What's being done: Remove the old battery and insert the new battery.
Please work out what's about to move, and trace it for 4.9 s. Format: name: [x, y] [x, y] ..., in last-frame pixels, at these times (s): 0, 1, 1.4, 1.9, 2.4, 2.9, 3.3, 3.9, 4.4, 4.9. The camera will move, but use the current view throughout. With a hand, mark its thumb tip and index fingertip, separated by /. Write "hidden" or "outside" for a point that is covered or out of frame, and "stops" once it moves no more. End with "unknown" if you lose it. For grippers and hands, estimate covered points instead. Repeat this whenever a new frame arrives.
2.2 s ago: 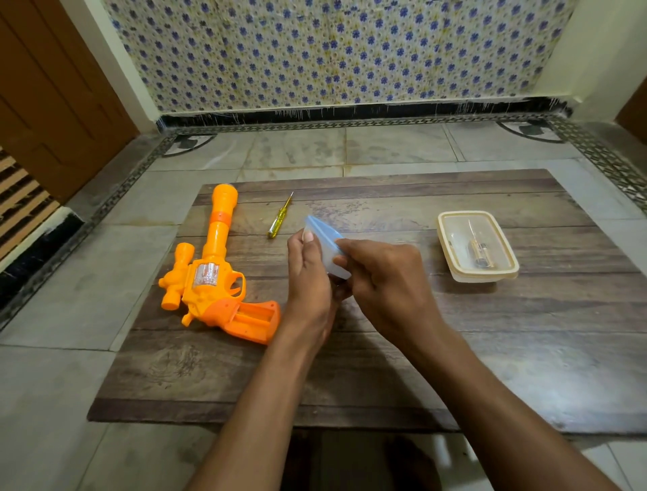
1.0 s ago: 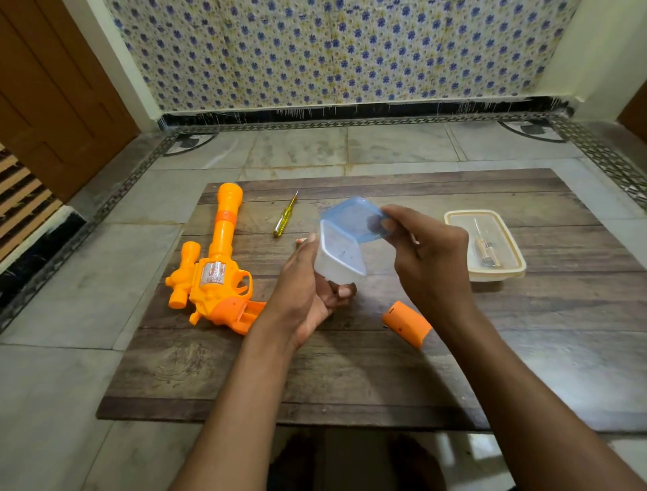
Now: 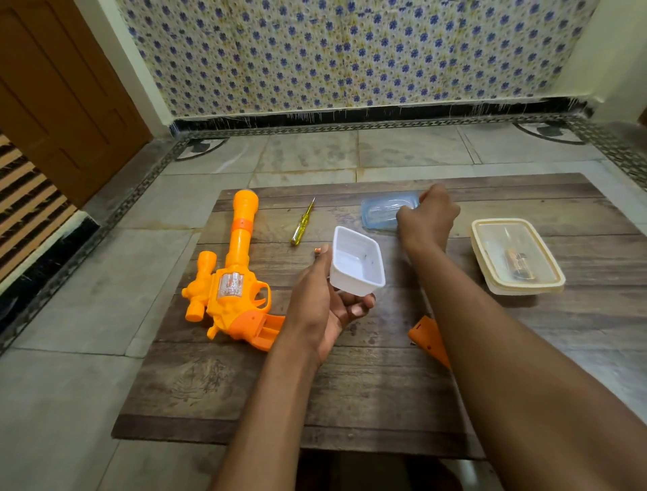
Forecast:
small white plastic container: [357, 262] [391, 263] [393, 269] [391, 270] [394, 270] [396, 278] stops
bunch of old AA batteries: [318, 251] [318, 251] [318, 251] [354, 247] [386, 244] [426, 267] [430, 269] [436, 261] [434, 267] [436, 249]
left hand: [326, 246]/[357, 254] [343, 264]/[350, 256] [332, 263]/[349, 236] [348, 254]/[347, 240] [345, 251]/[349, 239] [371, 265]/[391, 264] [382, 264]/[401, 259] [385, 255]/[398, 250] [389, 264]/[396, 261] [394, 245]/[385, 257]
right hand: [413, 209]/[423, 200] [416, 253]/[415, 245] [415, 256]/[420, 249] [409, 268]/[417, 257] [418, 274]/[422, 259] [412, 276]/[416, 271] [406, 274]/[414, 268] [410, 283]/[416, 279] [406, 275]/[415, 276] [409, 278]/[419, 281]

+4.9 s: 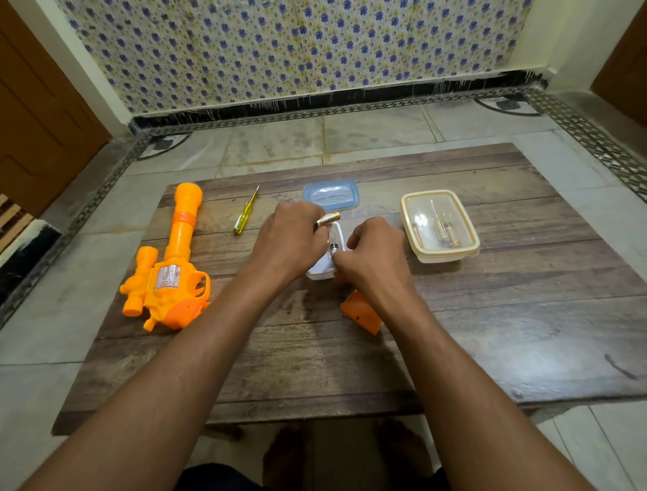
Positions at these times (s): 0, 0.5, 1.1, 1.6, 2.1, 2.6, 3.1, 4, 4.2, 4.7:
small white plastic container: [328, 257] [330, 250] [320, 249] [320, 249] [325, 259] [325, 259] [321, 254] [325, 253] [324, 253] [319, 238]
blue plastic lid: [332, 194] [332, 194] [332, 194] [328, 190] [322, 205] [324, 244] [321, 246] [325, 245] [325, 247] [318, 230]
bunch of old AA batteries: [329, 221] [330, 246] [323, 250] [323, 250] [323, 250] hidden hidden hidden hidden hidden
left hand: [323, 224]/[317, 236] [327, 237]/[307, 239] [299, 210]/[311, 203] [305, 200]/[305, 206] [301, 226]/[307, 226] [303, 241]/[304, 259] [298, 243]/[303, 253] [300, 205]/[313, 238] [298, 206]/[310, 242] [291, 206]/[299, 221]
right hand: [340, 255]/[350, 256] [337, 255]/[348, 257] [338, 253]/[345, 249] [339, 245]/[350, 238] [342, 200]/[343, 188] [339, 225]/[348, 238] [329, 230]/[344, 239] [344, 192]/[338, 233] [341, 193]/[338, 234] [331, 240]/[332, 235]

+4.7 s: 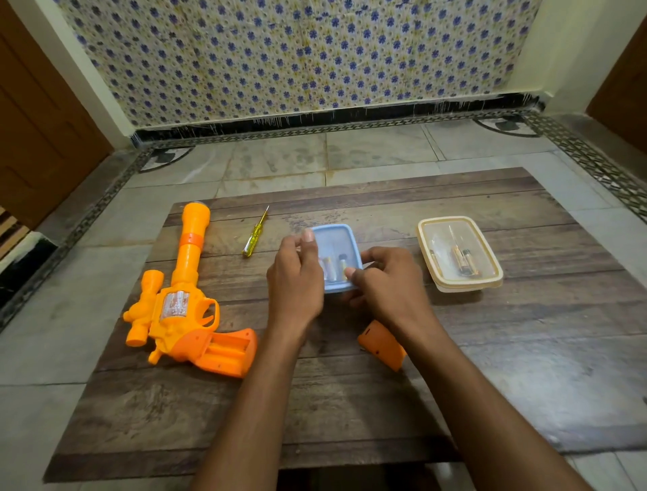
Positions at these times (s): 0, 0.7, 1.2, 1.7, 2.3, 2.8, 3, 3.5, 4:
small white plastic container: [336, 265] [353, 259] [377, 260] stops
blue plastic lid: [335, 257] [352, 251] [374, 252] stops
large white plastic container: [459, 260] [459, 260] [444, 258] [422, 240] [329, 254] [335, 255] [335, 255] [321, 250] [341, 263]
translucent yellow lid: [460, 250] [460, 250] [451, 236] [435, 223] [334, 230] [334, 226] [332, 225] [326, 227] [377, 214]
bunch of new AA batteries: [465, 260] [465, 260] hidden hidden hidden hidden hidden hidden [333, 267]
left hand: [307, 232]/[314, 246] [350, 266]/[332, 241] [360, 275]/[346, 251] [357, 260]/[352, 241] [300, 225]/[357, 231] [305, 222]/[343, 228] [304, 224]/[349, 233] [290, 220]/[341, 226] [314, 229]/[344, 244]
right hand: [349, 269]/[349, 263] [360, 261]/[365, 247] [434, 289]/[431, 260] [439, 248]/[440, 251] [356, 260]/[354, 257] [372, 244]/[362, 242] [362, 243]/[360, 242] [384, 254]/[357, 233] [429, 218]/[418, 218]

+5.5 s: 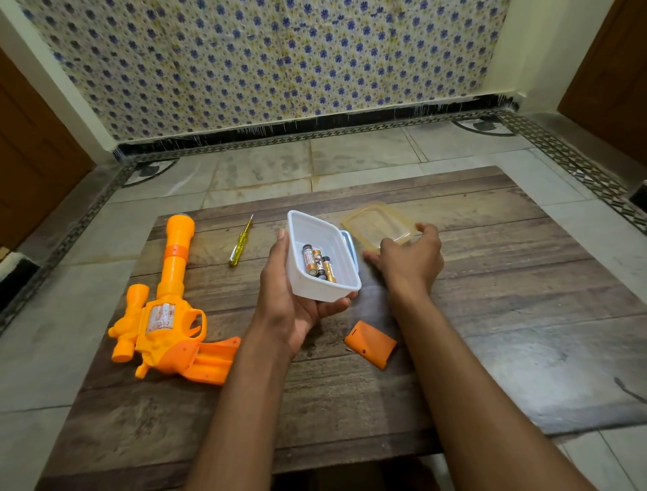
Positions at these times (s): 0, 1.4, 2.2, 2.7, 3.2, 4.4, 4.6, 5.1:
large white plastic container: [322, 259] [368, 231] [408, 252] [457, 260] stops
bunch of new AA batteries: [317, 264] [401, 266] [467, 247] [509, 235] [496, 238] [301, 291] [281, 297] [279, 299]
left hand: [291, 230]/[336, 241] [348, 202]/[366, 228] [370, 244]/[374, 214] [458, 293]/[444, 257] [466, 296]/[450, 243] [203, 310]/[186, 299] [182, 320]/[140, 311] [182, 336]/[120, 344]
right hand: [386, 242]/[415, 222] [395, 247]/[388, 243] [432, 231]/[431, 255] [496, 217]/[496, 231] [486, 223]/[464, 219] [299, 259]/[299, 274] [278, 265]/[280, 282] [284, 277]/[280, 291]

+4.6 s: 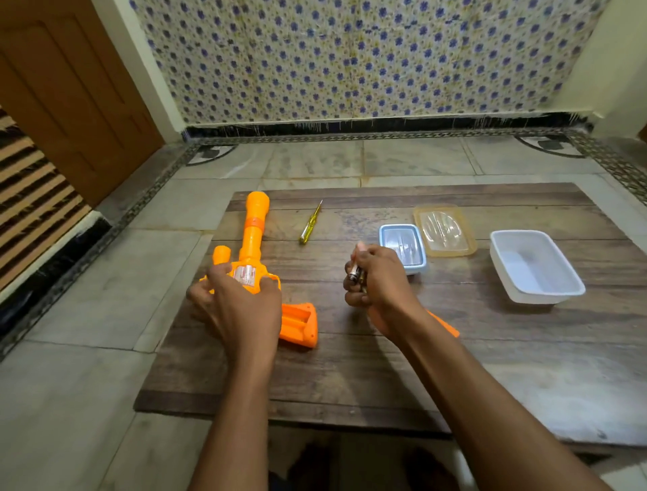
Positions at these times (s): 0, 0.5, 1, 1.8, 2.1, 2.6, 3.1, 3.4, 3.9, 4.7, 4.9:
orange toy gun: [246, 276] [242, 281] [251, 275] [261, 263] stops
bunch of new AA batteries: [356, 273] [353, 275] [325, 286] hidden hidden hidden hidden hidden [375, 281] [367, 279] [367, 275]
left hand: [266, 280]/[233, 267] [262, 295]/[212, 292] [287, 270]/[228, 282] [284, 257]/[252, 266] [281, 263]/[254, 260] [280, 260]/[263, 264] [283, 260]/[264, 264] [283, 261]/[263, 262] [278, 260]/[260, 260] stops
right hand: [356, 244]/[359, 259] [358, 257]/[357, 268] [313, 262]/[321, 276] [299, 277]/[317, 270] [301, 276]/[330, 277] [336, 222]/[330, 248] [315, 262]/[327, 247] [346, 239]/[344, 252] [357, 271]/[346, 259] [350, 274]/[342, 266] [357, 264]/[349, 257]

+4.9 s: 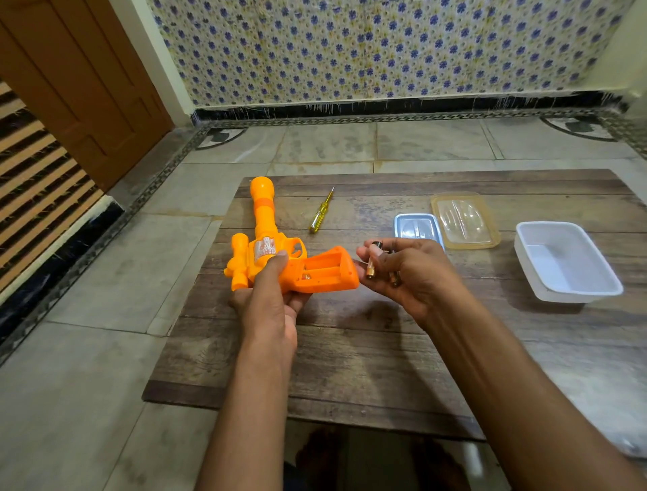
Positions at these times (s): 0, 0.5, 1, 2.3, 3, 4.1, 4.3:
bunch of new AA batteries: [380, 269] hidden hidden hidden hidden hidden [380, 251]
single AA battery: [371, 266] hidden hidden [321, 275] [328, 278] stops
right hand: [370, 257]/[362, 250] [348, 255]/[330, 246] [341, 277]/[322, 263] [342, 272]/[327, 264] [343, 280]/[347, 271] [345, 256]/[357, 262] [387, 264]/[373, 248]

